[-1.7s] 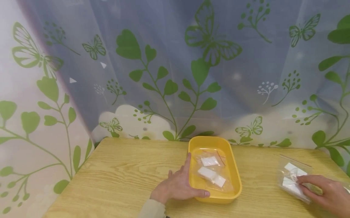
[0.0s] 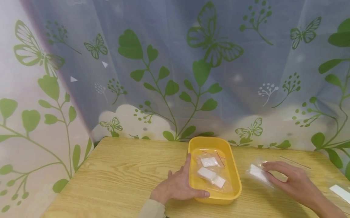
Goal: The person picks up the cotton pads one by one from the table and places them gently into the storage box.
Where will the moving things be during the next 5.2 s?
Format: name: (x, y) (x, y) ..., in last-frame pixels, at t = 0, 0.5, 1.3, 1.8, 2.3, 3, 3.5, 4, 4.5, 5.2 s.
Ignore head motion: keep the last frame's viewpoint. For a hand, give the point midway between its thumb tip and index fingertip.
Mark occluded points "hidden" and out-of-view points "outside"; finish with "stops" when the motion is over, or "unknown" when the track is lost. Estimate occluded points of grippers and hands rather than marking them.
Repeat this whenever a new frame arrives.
small clear bag with white cotton pad: (259, 173) (251, 168) (228, 161) (218, 156) (213, 156) (210, 159) (212, 162) stops
right hand: (259, 170) (252, 164) (229, 156) (221, 153) (217, 153) (214, 154) (219, 152) (229, 153) (241, 157) (255, 161)

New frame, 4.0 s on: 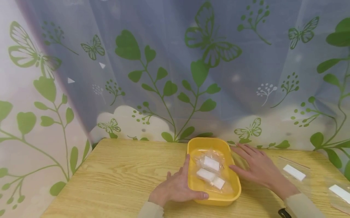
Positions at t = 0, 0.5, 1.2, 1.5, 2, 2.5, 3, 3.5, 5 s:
right hand: (228, 154) (240, 157) (255, 162) (261, 162) (274, 164) (282, 164) (288, 168) (288, 174) (286, 175)

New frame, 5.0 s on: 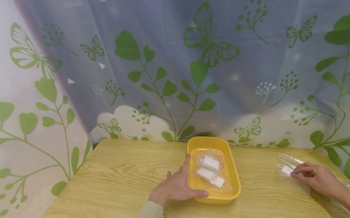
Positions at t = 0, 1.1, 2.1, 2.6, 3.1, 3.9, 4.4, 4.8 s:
larger clear zip bag with white cotton pad: (289, 172) (282, 173) (263, 168) (257, 167) (247, 165) (229, 162) (220, 161) (214, 162)
right hand: (286, 174) (278, 171) (261, 168) (253, 167) (247, 166) (229, 163) (221, 163) (215, 162)

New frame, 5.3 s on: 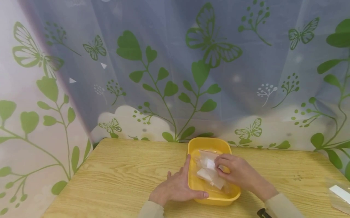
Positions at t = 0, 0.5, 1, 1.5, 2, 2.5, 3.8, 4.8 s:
right hand: (215, 166) (214, 168) (208, 174) (207, 177) (209, 172) (215, 165) (254, 164) (282, 169)

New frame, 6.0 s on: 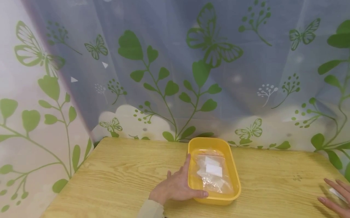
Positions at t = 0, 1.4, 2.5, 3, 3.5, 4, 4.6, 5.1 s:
small clear bag with white cotton pad: (337, 194) hidden hidden (316, 192) (308, 186) (289, 178) (272, 171) (266, 168)

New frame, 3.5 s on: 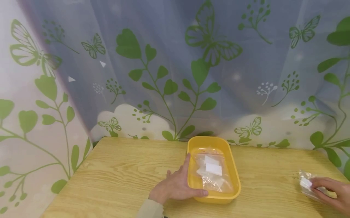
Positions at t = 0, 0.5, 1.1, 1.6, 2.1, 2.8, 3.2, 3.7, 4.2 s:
small clear bag with white cotton pad: (307, 184) (289, 178) (271, 171) (265, 168) (254, 162) (236, 158) (230, 156) (221, 154) (211, 158)
right hand: (300, 185) (287, 182) (272, 175) (266, 170) (255, 166) (237, 160) (230, 158) (222, 157) (214, 160)

